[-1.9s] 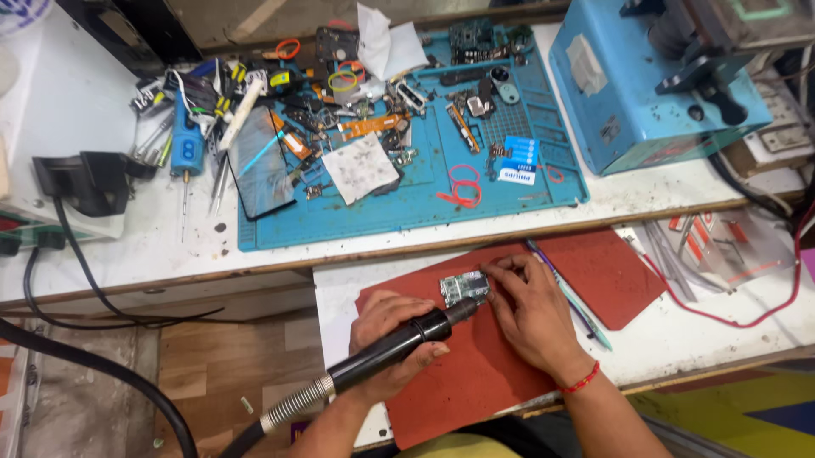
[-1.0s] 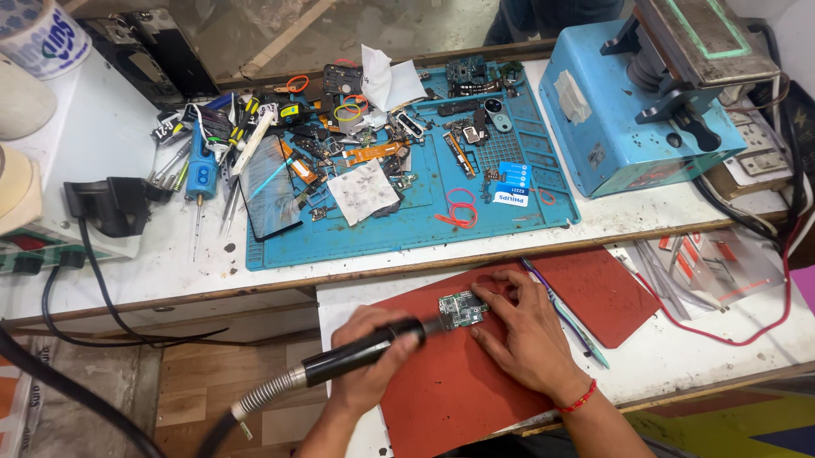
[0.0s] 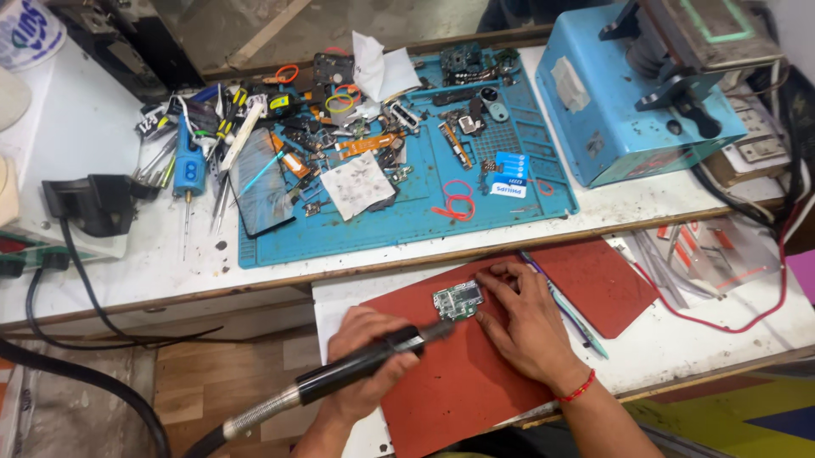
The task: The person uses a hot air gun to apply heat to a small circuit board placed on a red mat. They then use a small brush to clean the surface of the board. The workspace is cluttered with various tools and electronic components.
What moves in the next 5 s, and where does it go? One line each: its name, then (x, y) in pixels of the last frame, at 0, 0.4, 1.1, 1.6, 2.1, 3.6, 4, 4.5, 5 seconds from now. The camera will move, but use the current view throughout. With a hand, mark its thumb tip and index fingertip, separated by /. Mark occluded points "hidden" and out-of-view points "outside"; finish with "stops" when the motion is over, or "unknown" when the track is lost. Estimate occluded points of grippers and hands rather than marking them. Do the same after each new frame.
black hot air gun: (358, 364) (358, 365) (347, 358) (350, 360) (352, 359) (369, 373) (355, 356) (370, 333) (358, 338)
left hand: (417, 362)/(403, 328) (415, 355)/(400, 324) (405, 341)/(397, 323) (406, 340)/(389, 313) (404, 340)/(388, 314) (431, 369)/(414, 328) (408, 334)/(385, 304) (392, 335)/(383, 302) (380, 335)/(369, 306)
right hand: (481, 314)/(480, 275) (481, 311)/(476, 278) (483, 314)/(480, 280) (485, 316)/(483, 284) (483, 315)/(481, 282) (481, 319)/(475, 287) (480, 320)/(472, 293) stops

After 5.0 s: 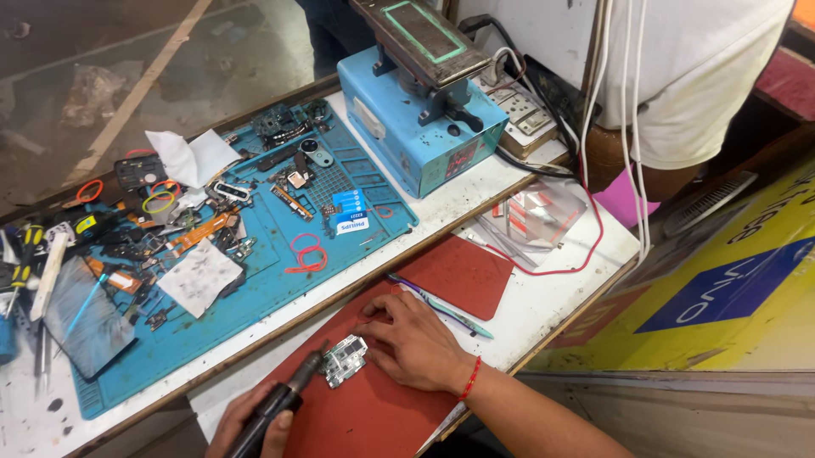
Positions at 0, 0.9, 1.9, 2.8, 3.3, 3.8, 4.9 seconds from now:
black hot air gun: (261, 424) (257, 451) (249, 455) (253, 451) outside outside outside
left hand: (285, 410)/(266, 384) (309, 411)/(282, 388) (304, 410)/(277, 384) (306, 405)/(276, 384) (299, 421)/(280, 398) (319, 449)/(293, 412) (292, 430)/(260, 407)

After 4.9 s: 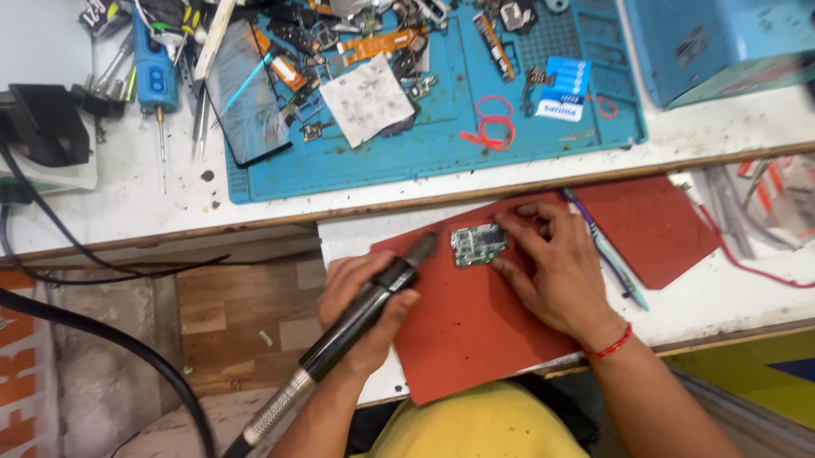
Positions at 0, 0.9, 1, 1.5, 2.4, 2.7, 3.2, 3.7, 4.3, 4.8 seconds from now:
black hot air gun: (358, 319) (372, 331) (376, 331) (384, 334) (367, 310) (383, 316) (392, 317) (399, 323) (380, 303) (376, 302)
left hand: (418, 298)/(387, 260) (435, 315)/(411, 271) (437, 331)/(419, 281) (448, 340)/(426, 287) (426, 290)/(396, 253) (448, 322)/(430, 279) (457, 325)/(439, 272) (463, 334)/(442, 275) (440, 290)/(412, 243) (428, 277)/(413, 249)

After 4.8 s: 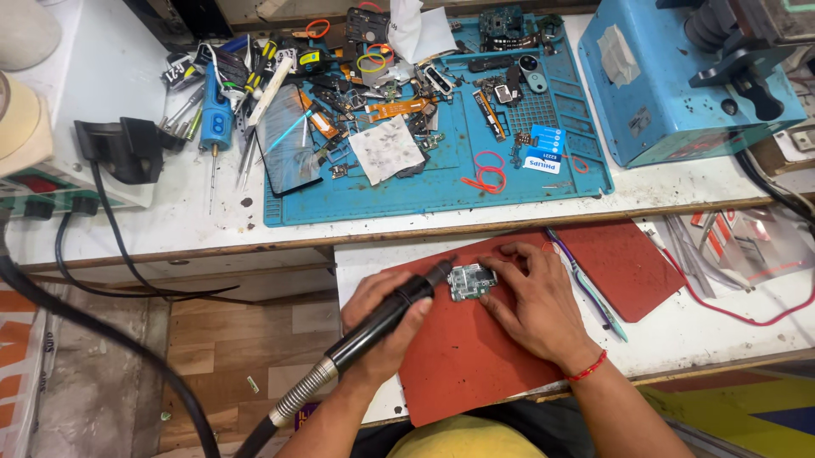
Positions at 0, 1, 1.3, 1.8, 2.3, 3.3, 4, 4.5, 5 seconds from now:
black hot air gun: (378, 324) (379, 351) (375, 350) (376, 341) (361, 345) (357, 336) (361, 334) (356, 345) (363, 342)
left hand: (428, 302)/(414, 279) (439, 355)/(422, 308) (432, 341)/(413, 308) (429, 332)/(412, 304) (414, 320)/(400, 302) (406, 310)/(388, 294) (411, 304)/(392, 288) (409, 319)/(387, 295) (421, 327)/(404, 302)
right hand: (488, 300)/(484, 260) (497, 287)/(495, 257) (497, 287)/(489, 257) (499, 279)/(475, 254) (497, 281)/(473, 256) (493, 279)/(469, 252) (490, 270)/(475, 244) stops

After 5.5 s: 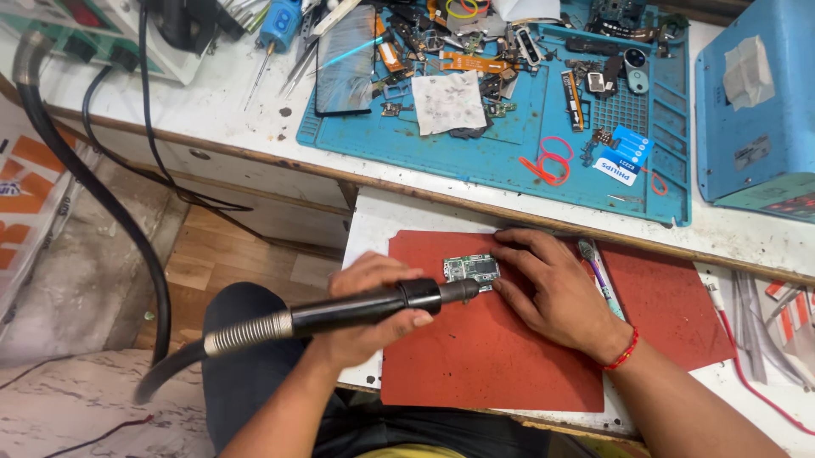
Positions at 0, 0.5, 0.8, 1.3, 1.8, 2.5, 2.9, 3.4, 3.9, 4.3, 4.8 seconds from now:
black hot air gun: (364, 309) (369, 331) (374, 327) (372, 327) (357, 335) (371, 357) (365, 335) (368, 336) (367, 327) (358, 320) (367, 327)
left hand: (428, 321)/(421, 280) (438, 342)/(427, 291) (437, 336)/(422, 286) (438, 334)/(416, 286) (423, 337)/(404, 289) (441, 370)/(425, 310) (432, 343)/(423, 288) (436, 340)/(419, 291) (432, 330)/(414, 285) (424, 325)/(415, 283) (430, 337)/(421, 288)
right hand: (498, 286)/(494, 248) (496, 284)/(490, 249) (494, 296)/(489, 256) (505, 286)/(496, 251) (510, 285)/(500, 251) (505, 305)/(492, 252) (501, 292)/(492, 247) (505, 296)/(492, 249) (505, 289)/(491, 242) (511, 284)/(493, 241) (501, 287)/(491, 250)

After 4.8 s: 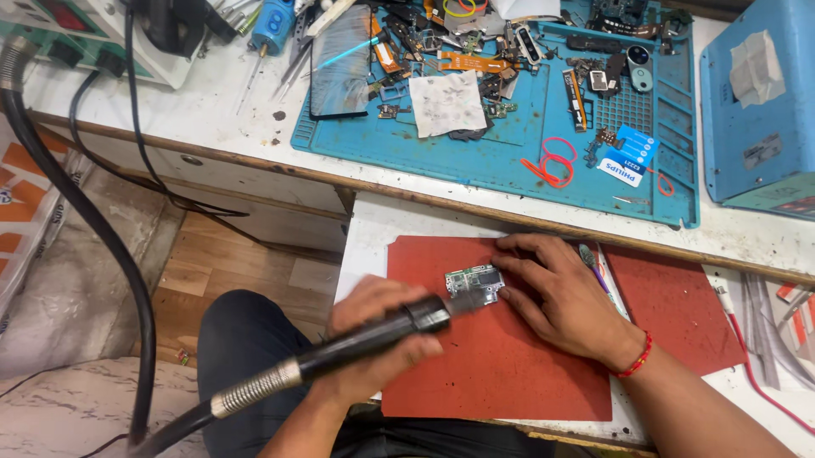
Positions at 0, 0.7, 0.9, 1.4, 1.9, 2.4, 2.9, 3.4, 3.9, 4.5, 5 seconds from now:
black hot air gun: (372, 340) (364, 328) (361, 322) (361, 321) (356, 327) (359, 332) (365, 336) (352, 328) (350, 326) (372, 347) (384, 354)
left hand: (437, 350)/(426, 298) (426, 323)/(411, 281) (419, 311)/(400, 273) (420, 313)/(402, 272) (414, 312)/(399, 279) (422, 330)/(410, 293) (429, 341)/(419, 299) (414, 331)/(404, 290) (411, 320)/(399, 282) (440, 362)/(423, 305) (452, 376)/(438, 315)

